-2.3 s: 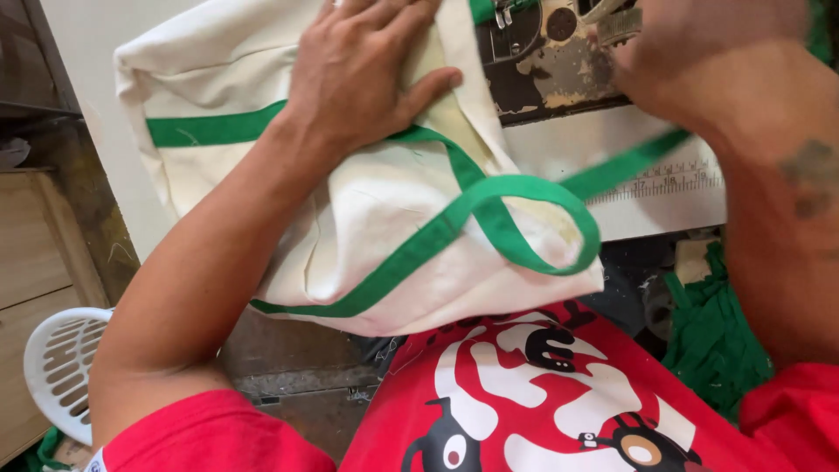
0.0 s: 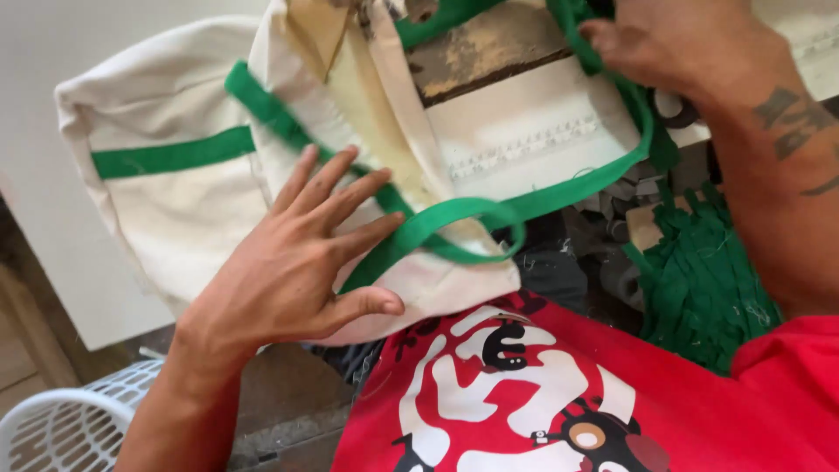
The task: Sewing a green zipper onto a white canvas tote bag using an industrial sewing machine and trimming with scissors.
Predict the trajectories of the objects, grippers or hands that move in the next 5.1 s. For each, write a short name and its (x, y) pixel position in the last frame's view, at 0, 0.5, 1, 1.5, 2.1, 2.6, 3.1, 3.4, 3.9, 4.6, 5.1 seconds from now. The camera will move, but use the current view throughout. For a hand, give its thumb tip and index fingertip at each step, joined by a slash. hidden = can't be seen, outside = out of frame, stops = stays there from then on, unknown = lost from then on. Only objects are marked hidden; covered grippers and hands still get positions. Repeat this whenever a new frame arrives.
white canvas tote bag with green straps: (275, 177) (273, 191) (273, 191) (273, 191) (298, 198) (270, 197) (272, 194) (268, 194) (273, 193) (279, 194) (281, 191)
green zipper: hidden hidden (414, 159) (384, 216) (373, 123) (391, 155) (391, 160) (377, 142) (374, 152) (377, 155) (383, 180)
left hand: (400, 304)/(404, 215) (413, 197)/(377, 124) (380, 176)/(430, 111) (330, 173)/(368, 97) (213, 41)/(210, 18) (370, 112)/(357, 99) (388, 139)/(363, 74) (387, 172)/(366, 95) (390, 176)/(374, 114) (389, 173)/(379, 115) (369, 158)/(346, 158)

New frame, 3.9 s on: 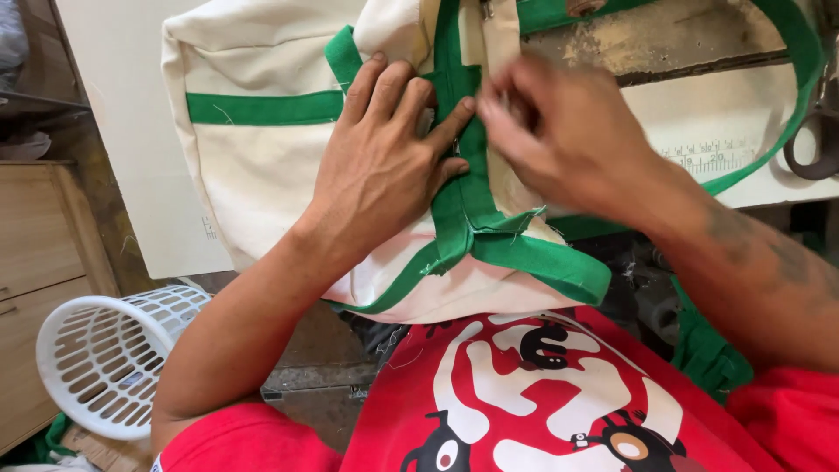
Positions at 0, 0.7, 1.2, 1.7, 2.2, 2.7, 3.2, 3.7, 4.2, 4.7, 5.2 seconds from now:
white canvas tote bag with green straps: (341, 157) (345, 159) (346, 155) (340, 158) (338, 158) (342, 154) (341, 151) (340, 146) (334, 145) stops
green zipper: (459, 138) (461, 142) (460, 168) (479, 147) (485, 168) (474, 142) (486, 134) (483, 116) (477, 103) (477, 94) (475, 94)
left hand: (470, 167)/(470, 98) (468, 163)/(474, 100) (454, 144)/(430, 140) (466, 171)/(460, 127) (474, 142)/(465, 133) (477, 145)/(465, 69) (483, 134)/(484, 48) (489, 114)/(486, 25) (481, 120)/(478, 17) (482, 103)/(468, 22) (486, 96)/(473, 16)
right hand: (486, 113)/(494, 124) (502, 88)/(481, 81) (445, 67)/(464, 66) (532, 37)/(528, 67) (589, 109)/(645, 72) (529, 169)/(554, 167) (527, 163)/(554, 166) (507, 189)/(526, 178) (531, 60)/(514, 11) (498, 91)/(497, 23) (495, 95)/(490, 23)

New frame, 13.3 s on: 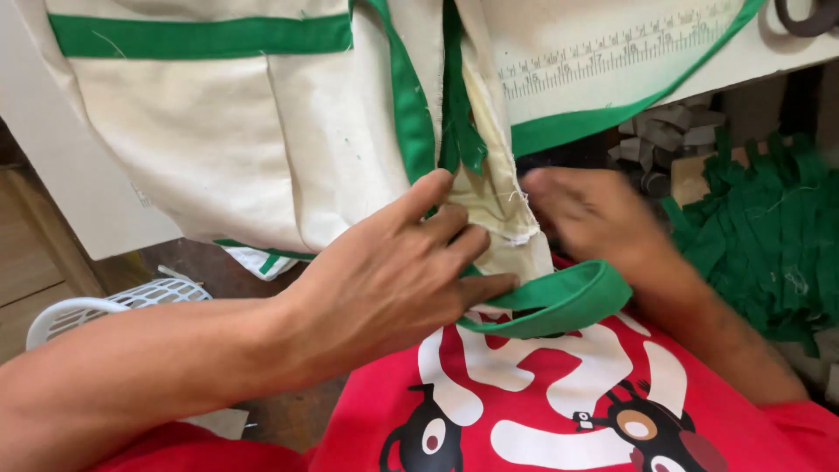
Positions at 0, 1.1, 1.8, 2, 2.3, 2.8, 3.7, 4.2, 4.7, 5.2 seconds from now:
white canvas tote bag with green straps: (302, 111) (284, 112) (280, 96) (272, 89) (272, 84) (268, 80) (257, 25) (236, 51) (263, 54) (279, 87)
green zipper: (456, 92) (459, 89) (444, 91) (447, 111) (433, 82) (427, 43) outside (437, 37) (445, 37) (452, 37)
left hand: (452, 281)/(519, 269) (470, 116)/(451, 29) (464, 128)/(460, 18) (457, 67)/(435, 3) (447, 37)/outside (444, 45)/outside outside (447, 237)/(449, 221) (490, 50)/(474, 38) (445, 103)/(445, 71)
right hand: (538, 189)/(514, 200) (516, 202)/(532, 203) (463, 75)/outside (459, 88)/outside (461, 88)/outside (456, 96)/outside (446, 20)/outside outside (504, 127)/(534, 126) (535, 134)/(560, 125)

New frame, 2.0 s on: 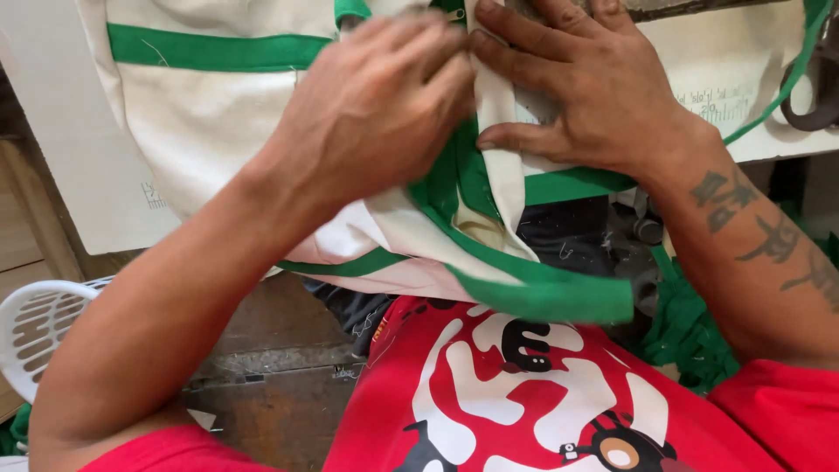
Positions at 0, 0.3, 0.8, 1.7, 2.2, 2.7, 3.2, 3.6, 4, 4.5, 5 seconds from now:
white canvas tote bag with green straps: (302, 118) (302, 113) (299, 108) (296, 56) (273, 79) (301, 89) (308, 114) (313, 121) (308, 117) (309, 118) (305, 100)
green zipper: (465, 157) (455, 127) (454, 92) (438, 9) (465, 89) (472, 89) (479, 90) (457, 74) (446, 69) (448, 70) (439, 36)
left hand: (482, 121)/(469, 61) (475, 91)/(457, 15) (472, 99)/(465, 22) (450, 33)/outside (452, 278)/(455, 262) (518, 117)/(505, 104) (464, 150)/(468, 120) (445, 154)/(487, 105) (448, 168)/(478, 124) (448, 165)/(478, 121) (460, 133)/(489, 89)
right hand: (480, 138)/(472, 37) (482, 139)/(481, 17) (476, 144)/(470, 31) (475, 73)/outside (475, 38)/outside (518, 180)/(546, 183) (546, 190)/(571, 185) (518, 179)/(545, 193) (486, 205)/(500, 204) (495, 208)/(510, 207) (508, 132)/(525, 84)

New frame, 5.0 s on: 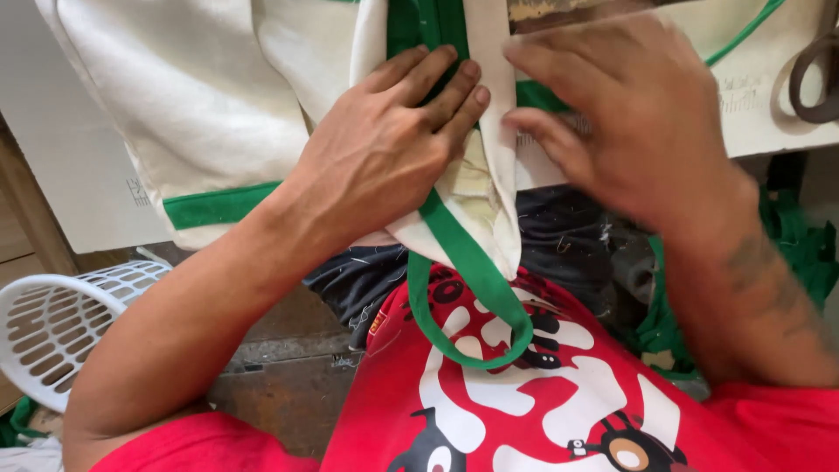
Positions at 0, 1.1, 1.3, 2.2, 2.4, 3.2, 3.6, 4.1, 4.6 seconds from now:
white canvas tote bag with green straps: (295, 98) (289, 116) (291, 109) (278, 82) (270, 76) (265, 102) (244, 8) stops
green zipper: (435, 29) (441, 54) (442, 42) (436, 17) (440, 13) outside outside outside outside
left hand: (458, 131)/(487, 85) (436, 162)/(487, 110) (427, 156)/(482, 106) (442, 111)/(464, 74) (446, 113)/(466, 74) (421, 23)/outside (424, 26)/outside (412, 35)/outside (415, 32)/outside
right hand: (507, 131)/(525, 80) (487, 155)/(490, 51) (486, 157)/(490, 61) (489, 157)/(480, 72) (492, 157)/(477, 75) (477, 66)/outside (478, 46)/outside (470, 72)/(468, 19) (477, 81)/(467, 38)

